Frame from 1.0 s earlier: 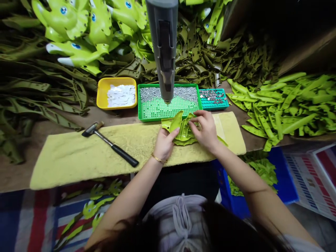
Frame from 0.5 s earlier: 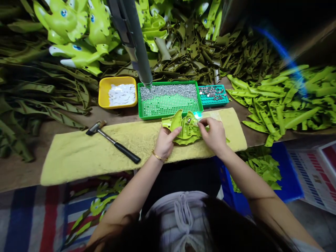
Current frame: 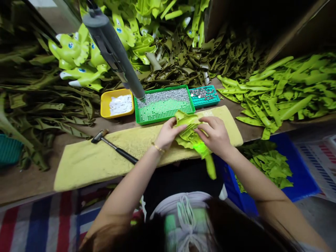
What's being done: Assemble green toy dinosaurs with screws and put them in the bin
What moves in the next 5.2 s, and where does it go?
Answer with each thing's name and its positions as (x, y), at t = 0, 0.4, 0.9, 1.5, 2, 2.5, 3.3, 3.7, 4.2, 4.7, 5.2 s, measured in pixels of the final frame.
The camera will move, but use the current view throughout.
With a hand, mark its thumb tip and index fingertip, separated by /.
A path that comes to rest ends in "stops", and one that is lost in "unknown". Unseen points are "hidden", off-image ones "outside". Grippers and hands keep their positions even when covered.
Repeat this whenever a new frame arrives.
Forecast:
green dinosaur inner shell half: (190, 134) (188, 131) (181, 140) (180, 141) (181, 141) (182, 135) (183, 137) (182, 136) (180, 136) (184, 135) (187, 132)
long dark olive ribbed piece: hidden hidden hidden hidden hidden (118, 143) (132, 146) (142, 141) (143, 140) (142, 145) (142, 145)
left hand: (189, 123)/(186, 116) (193, 151)/(189, 135) (92, 157)/(95, 148) outside (78, 142)/(88, 137) (165, 142)/(165, 132) (171, 145)/(174, 134) (145, 147)/(139, 143) (139, 142)/(137, 149) (177, 138)/(176, 138) (175, 142)/(175, 138)
right hand: (196, 129)/(197, 128) (196, 131)/(194, 127) (186, 136)/(189, 132) (185, 135)/(186, 132) (183, 134)/(183, 133) (185, 143)/(183, 140) (182, 136)/(179, 133) (184, 136)/(181, 132) (184, 136)/(180, 132) (183, 148)/(181, 134) (178, 149)/(176, 146)

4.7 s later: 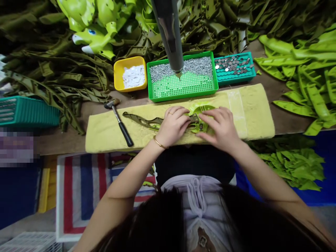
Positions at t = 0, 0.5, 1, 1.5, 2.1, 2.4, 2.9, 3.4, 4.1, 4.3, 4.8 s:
green dinosaur inner shell half: (200, 118) (203, 115) (204, 112) (203, 113) (201, 111) (201, 111) (203, 111) (205, 112) (206, 112) (206, 111) (198, 111)
long dark olive ribbed piece: (153, 123) (153, 123) (156, 123) (156, 123) (154, 123) (154, 123) (155, 122) (155, 122) (155, 122) (154, 121) (150, 116)
left hand: (190, 120)/(190, 121) (188, 124)/(189, 121) (196, 124)/(199, 124) (199, 131)/(195, 119) (197, 130)/(195, 122) (196, 130)/(194, 124) (200, 130)/(198, 126) (198, 125)/(197, 126) (201, 122)/(196, 125) (201, 122)/(197, 124) (194, 130)/(193, 120)
right hand: (196, 132)/(196, 116) (191, 132)/(188, 129) (203, 126)/(196, 120) (202, 129)/(199, 127) (199, 126)/(198, 125) (197, 126)/(197, 126) (203, 125)/(203, 124) (205, 131)/(203, 128) (205, 129)/(204, 130) (204, 129)/(203, 130) (199, 88)/(202, 88)

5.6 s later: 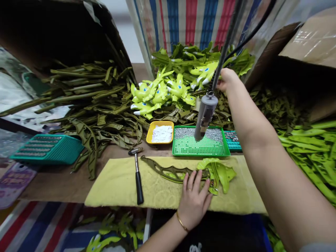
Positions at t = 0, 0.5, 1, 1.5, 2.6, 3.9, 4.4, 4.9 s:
green dinosaur inner shell half: (216, 174) (224, 179) (224, 179) hidden hidden hidden hidden hidden
long dark olive ribbed piece: (173, 173) (176, 174) (176, 174) (176, 174) (185, 170) (169, 170) (178, 173) (162, 183)
green dinosaur head shell with blue eye: (207, 72) (268, 176) (224, 170) (212, 173) (219, 178) (217, 174) (222, 172) (226, 183)
long dark olive ribbed piece: hidden hidden hidden hidden hidden hidden (303, 94) outside
left hand: (211, 194)/(211, 181) (216, 200)/(212, 175) (192, 186)/(187, 185) (185, 189)/(182, 188) (189, 186)/(187, 174) (182, 184)/(194, 179) (230, 175)/(218, 152) (225, 191)/(231, 173)
right hand: (211, 67)/(210, 77) (289, 176)/(271, 160) (234, 185)/(229, 158) (225, 183)/(217, 160) (241, 171)/(240, 184) (285, 102)/(283, 103) (315, 95)/(311, 94) outside

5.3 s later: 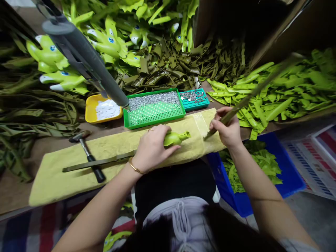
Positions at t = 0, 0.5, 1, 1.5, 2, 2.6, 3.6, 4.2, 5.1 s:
long dark olive ribbed piece: (100, 162) (100, 149) (99, 154) (107, 144) (77, 162) (79, 148) (83, 154) (111, 141) (122, 141)
green dinosaur head shell with blue eye: (171, 139) (171, 138) (171, 130) (172, 130) (167, 128) (162, 132) (158, 139) (143, 144) (169, 136)
long dark olive ribbed piece: (249, 98) (184, 114) (232, 102) (227, 87) (210, 76) (204, 90) (211, 88) (226, 86) (205, 102)
left hand: (179, 145)/(171, 134) (180, 145)/(173, 132) (178, 136)/(171, 123) (180, 138)/(172, 123) (172, 133)/(170, 126) (172, 134)/(172, 125) (177, 138)/(176, 127) (194, 135)/(184, 128) (199, 116)/(191, 121)
right hand: (210, 122)/(216, 114) (181, 138)/(184, 127) (201, 121)/(201, 116) (197, 118)/(187, 116) (184, 108)/(183, 104) (202, 70)/(203, 70) (182, 130)/(192, 111) (173, 129)/(174, 130) (246, 108)/(245, 101)

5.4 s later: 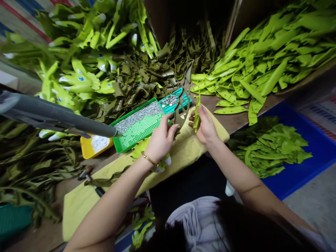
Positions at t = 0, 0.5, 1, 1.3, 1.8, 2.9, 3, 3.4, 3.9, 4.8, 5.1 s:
long dark olive ribbed piece: (109, 180) (108, 184) (110, 181) (109, 179) (107, 180) (105, 177) (106, 173) (109, 172) stops
green dinosaur head shell with blue eye: (147, 154) (143, 158) (142, 157) (149, 155) (146, 160) (141, 161) (141, 159) (140, 160) (138, 160) (135, 159) (134, 162)
long dark olive ribbed piece: (181, 100) (184, 103) (187, 96) (193, 102) (187, 111) (185, 119) (188, 118) (188, 119) (186, 116) (193, 113) (192, 116)
small lime green curved cover: (197, 115) (185, 117) (184, 114) (189, 121) (186, 122) hidden hidden hidden hidden hidden hidden
small lime green curved cover: hidden hidden hidden hidden (234, 104) (181, 133) (180, 137) (178, 139) (179, 132) (189, 127) (189, 132)
left hand: (178, 126)/(174, 115) (175, 130)/(174, 115) (175, 137)/(172, 119) (184, 138)/(183, 133) (182, 139)/(179, 138) (182, 141)/(175, 144) (182, 143)/(175, 145) (183, 142)/(175, 146) (180, 145)/(176, 144) (197, 130)/(188, 127) (196, 136)/(184, 133)
right hand: (197, 105)/(192, 105) (188, 109)/(177, 112) (174, 128)/(178, 126) (198, 130)/(193, 130) (230, 97)/(242, 86) (182, 135)/(191, 123) (182, 143)/(183, 125) (181, 144)/(178, 135) (183, 136)/(186, 127) (186, 129)/(198, 134) (183, 134)/(196, 138)

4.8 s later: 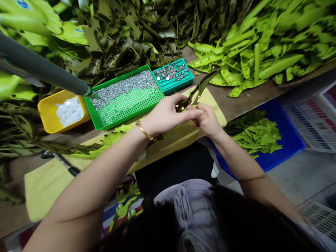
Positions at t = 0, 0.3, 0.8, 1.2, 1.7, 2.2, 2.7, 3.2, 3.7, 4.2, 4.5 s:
long dark olive ribbed piece: (84, 148) (82, 149) (62, 161) (79, 157) (72, 151) stops
green dinosaur head shell with blue eye: (120, 137) (119, 141) (138, 150) (122, 145) (111, 145) stops
long dark olive ribbed piece: (195, 92) (194, 95) (184, 79) (186, 106) (161, 114) stops
small lime green curved cover: (194, 106) (191, 111) (179, 102) (181, 119) (162, 120) stops
gray electric screwdriver: (37, 67) (37, 67) (37, 67) (37, 67) outside (140, 38) (129, 48) (162, 87) (124, 41) (135, 42) (97, 79)
left hand: (202, 111)/(188, 107) (199, 118)/(183, 113) (177, 121)/(168, 122) (176, 137)/(172, 124) (151, 139)/(152, 128) (148, 135)/(150, 126) stops
right hand: (188, 108)/(198, 117) (184, 113)/(196, 122) (163, 125)/(167, 131) (165, 136)/(179, 143) (6, 94)/(4, 64) (130, 51)/(137, 45) (136, 46)/(141, 34) (165, 91)/(171, 78) (120, 45)/(133, 43) (123, 53)/(134, 46) (120, 68)/(125, 54)

